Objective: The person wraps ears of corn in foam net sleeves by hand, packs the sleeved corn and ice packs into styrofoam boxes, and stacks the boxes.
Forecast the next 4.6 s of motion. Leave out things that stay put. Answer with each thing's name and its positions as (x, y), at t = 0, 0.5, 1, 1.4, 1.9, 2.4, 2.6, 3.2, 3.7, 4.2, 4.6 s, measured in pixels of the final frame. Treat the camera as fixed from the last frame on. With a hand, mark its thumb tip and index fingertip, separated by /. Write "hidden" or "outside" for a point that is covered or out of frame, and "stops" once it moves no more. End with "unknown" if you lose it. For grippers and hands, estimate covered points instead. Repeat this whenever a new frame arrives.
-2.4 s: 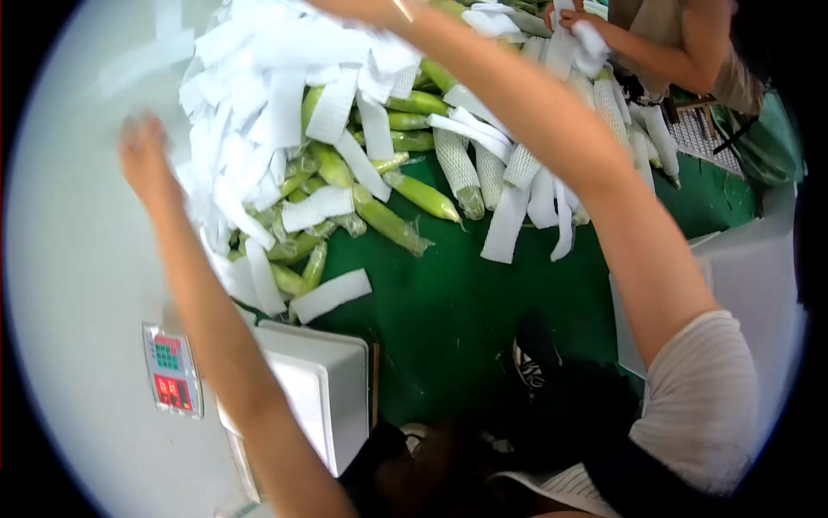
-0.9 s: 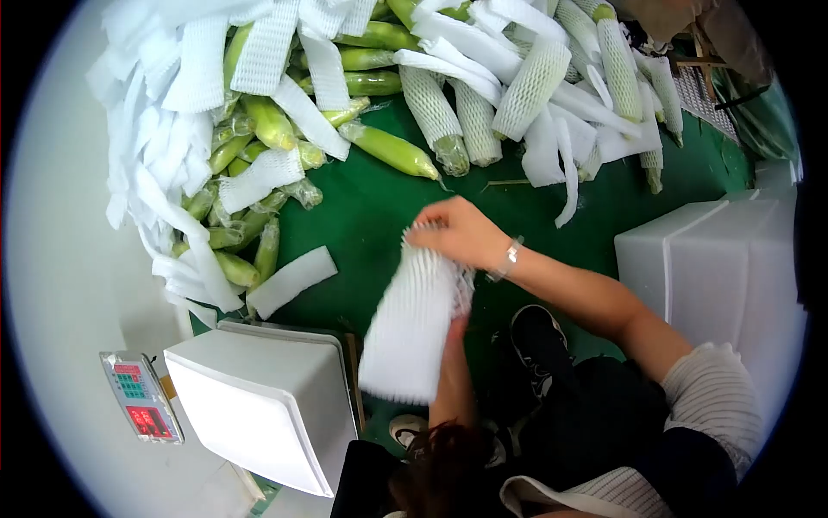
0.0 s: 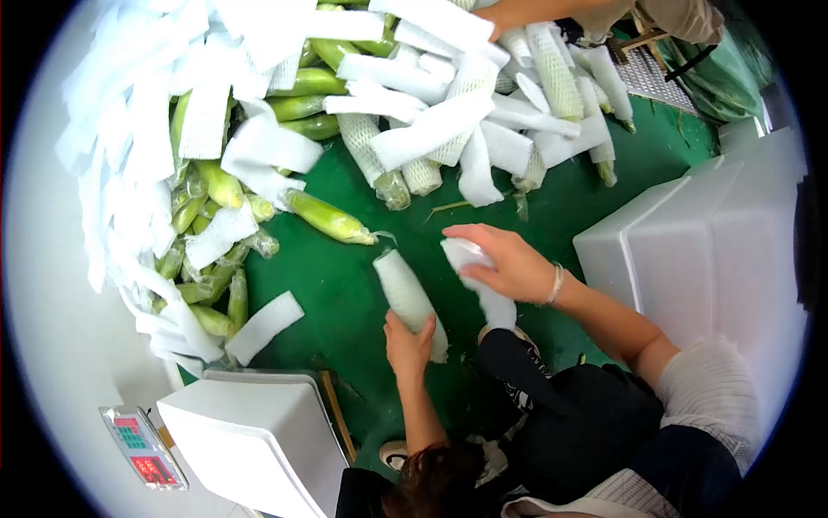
ear of corn in foam net: (411, 304) (393, 296) stops
ear of corn in foam net: (330, 218) (310, 202) (369, 280) (305, 240) (351, 246) (348, 263) stops
white foam net sleeve: (479, 278) (309, 222) (330, 314) (315, 243) (353, 252) hidden hidden hidden hidden hidden hidden
bunch of white foam sleeves: (414, 104) (414, 104) (414, 104) (414, 104) (414, 104) (399, 99) (381, 110) (72, 77) hidden hidden hidden
bunch of white foam sleeves: hidden hidden hidden hidden hidden (536, 128) (536, 128) (536, 128) (509, 166) (126, 9) hidden
ear of corn in foam net: hidden hidden hidden hidden hidden hidden hidden (490, 173) (487, 160) (448, 258) (419, 240)
left hand: (427, 313)/(393, 308) (313, 235)/(311, 234) (345, 272)/(358, 251) (310, 249)/(305, 243) (373, 273)/(338, 259) (438, 130)/(380, 117) (434, 158)/(382, 135) (89, 86)/(93, 79) (474, 186)/(447, 150) (443, 233)/(410, 223) (439, 234)/(402, 227)
right hand: (466, 262)/(453, 228) (337, 200)/(347, 202) (344, 248)/(356, 250) (353, 235)/(358, 240) (442, 95)/(470, 30) (435, 105)/(433, 96) (428, 157)/(426, 127) (466, 188)/(511, 85) (497, 183)/(505, 150) (110, 183)/(124, 21) (384, 87)/(368, 62)

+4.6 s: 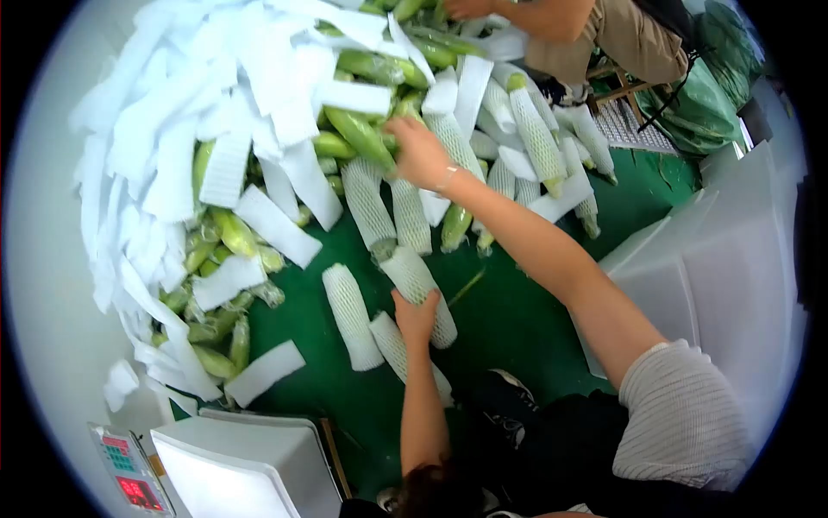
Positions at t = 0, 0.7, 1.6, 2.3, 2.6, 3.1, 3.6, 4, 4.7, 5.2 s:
bunch of white foam sleeves: (563, 194) (571, 211) (459, 73) (443, 72) hidden hidden hidden hidden hidden hidden
ear of corn in foam net: (419, 295) (420, 295) (417, 294) (416, 296) (416, 296) (417, 294) (416, 294) (415, 294) (422, 318) (415, 308)
ear of corn in foam net: (411, 218) (411, 218) (411, 218) (411, 218) (411, 218) (411, 218) (411, 218) (405, 209) (443, 288) (439, 291)
ear of corn in foam net: (455, 145) (455, 145) (455, 145) (455, 145) (455, 145) (455, 145) (455, 145) (455, 145) (442, 166) (465, 275)
right hand: (391, 156)/(378, 132) (546, 220)/(545, 203) (453, 46)/(455, 60) (451, 92)/(461, 80) unknown

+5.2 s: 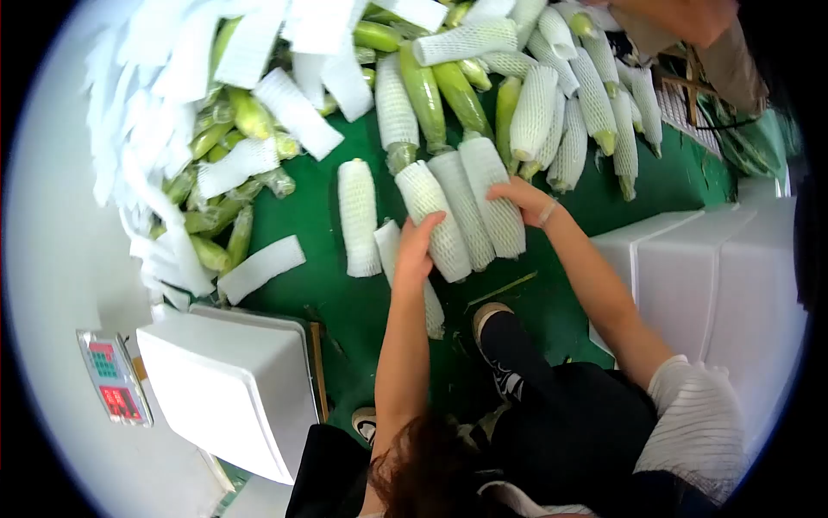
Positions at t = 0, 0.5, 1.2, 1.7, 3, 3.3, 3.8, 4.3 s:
ear of corn in foam net: (432, 220) (174, 474) (221, 420) hidden hidden hidden hidden hidden
ear of corn in foam net: (462, 207) (170, 437) (221, 397) hidden hidden hidden hidden hidden
ear of corn in foam net: (492, 197) (124, 431) hidden hidden hidden hidden hidden hidden
ear of corn in foam net: (533, 113) (533, 113) (533, 113) (498, 157) (432, 230) (433, 233) stops
ear of corn in foam net: hidden hidden hidden hidden (551, 60) (561, 57) (491, 176) (482, 175)
left hand: (444, 218)/(431, 203) (160, 485)/(155, 448) (188, 420)/(169, 420) (426, 246)/(411, 223) (455, 218)/(410, 214) (457, 217)/(413, 211) (480, 234)/(433, 198) (488, 176)/(463, 166)
right hand: (486, 200)/(483, 185) (152, 475)/(142, 444) (308, 315)/(286, 277) (500, 167)/(523, 136) (531, 26)/(561, 31) (564, 67)/(564, 73) (498, 216)/(492, 174) (658, 103)/(674, 112)

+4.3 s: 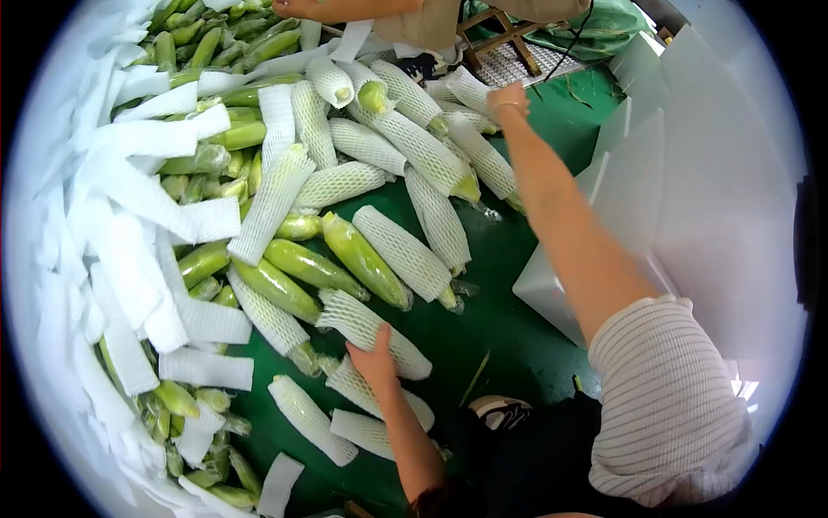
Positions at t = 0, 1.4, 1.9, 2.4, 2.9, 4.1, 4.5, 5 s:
ear of corn in foam net: (373, 333) hidden (386, 343) stops
ear of corn in foam net: (427, 155) (427, 155) (410, 146) (309, 311) stops
ear of corn in foam net: (475, 92) (343, 335) (340, 424) (350, 414) (350, 413) (369, 488) (306, 472) (271, 498)
ear of corn in foam net: (485, 158) (485, 158) (485, 158) (471, 139) (446, 161) (354, 198) stops
ear of corn in foam net: hidden (468, 96) (468, 96) (468, 96) (468, 96) (487, 94) (312, 368) (272, 456)
left hand: (380, 325)/(356, 324) (394, 431)/(360, 400) (356, 436)/(337, 411) (352, 409)/(329, 397) (358, 410)/(328, 397) (370, 490)/(354, 473) (302, 469)/(283, 462) (269, 507)/(244, 483)
right hand: (491, 93)/(512, 85) (390, 403)/(373, 353) (410, 179)/(432, 146) (469, 155)/(489, 137) (448, 204)/(473, 182) (472, 108)/(501, 100) (307, 386)/(304, 358) (273, 488)/(256, 464)

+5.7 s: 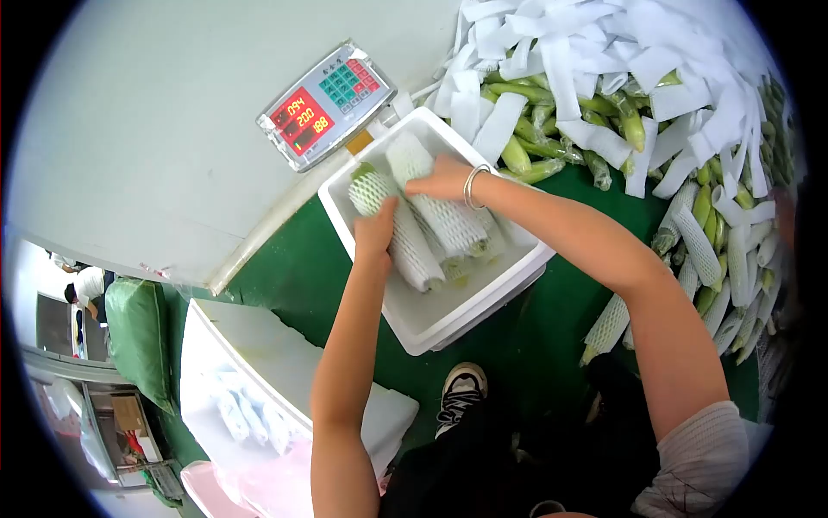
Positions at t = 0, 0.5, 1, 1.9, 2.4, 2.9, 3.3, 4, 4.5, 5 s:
ear of corn in foam net: (605, 330) (605, 330) (611, 321) (423, 224) (423, 224) (423, 224) (423, 224) (431, 220) (417, 227) (400, 238)
ear of corn in foam net: (628, 245) (628, 245) (628, 245) (596, 328) (628, 232) stops
ear of corn in foam net: (655, 308) (655, 308) (655, 308) (655, 308) (655, 308) (646, 317) (674, 249) (439, 291) hidden hidden
ear of corn in foam net: (436, 194) (453, 191) stops
left hand: (396, 199)/(386, 206) (385, 196)/(369, 173) (615, 319)/(621, 295) (596, 351)/(586, 317) (580, 330)/(575, 304) (603, 354)/(606, 334) (430, 267)/(433, 238) (427, 243)/(434, 209) (423, 235)/(424, 208) (427, 220)/(406, 188)
right hand: (407, 190)/(415, 180) (625, 251)/(621, 223) (611, 331)/(598, 313) (651, 344)/(654, 312) (678, 259)/(689, 242) (650, 312)/(641, 300) (684, 285)/(689, 242) (454, 294)/(453, 264) (505, 258)/(498, 256) (720, 289)/(735, 266)

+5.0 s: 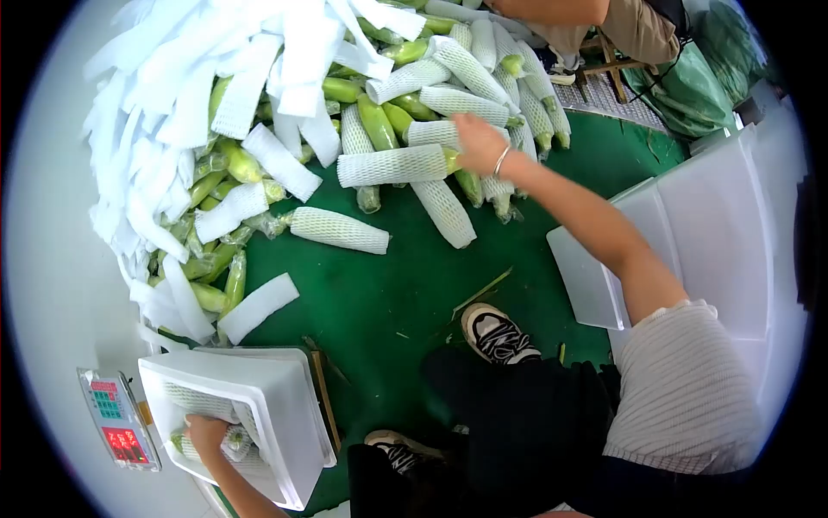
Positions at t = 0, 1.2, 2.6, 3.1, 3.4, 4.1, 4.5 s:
ear of corn in foam net: (230, 440) (233, 510) (216, 430) stops
ear of corn in foam net: (396, 164) (216, 426) (399, 219) (399, 219) (399, 219) (447, 217) (421, 230)
left hand: (221, 419)/(193, 414) (229, 515)/(225, 498) (223, 465)/(203, 469) outside/(279, 516) (196, 476)/(184, 470) (194, 409)/(179, 408) (213, 439)/(192, 445)
right hand: (454, 159)/(445, 123) (219, 462)/(201, 406) (428, 166)/(418, 133) (411, 291)/(394, 265) (471, 266)/(469, 240) (431, 253)/(433, 213) (435, 269)/(426, 231)

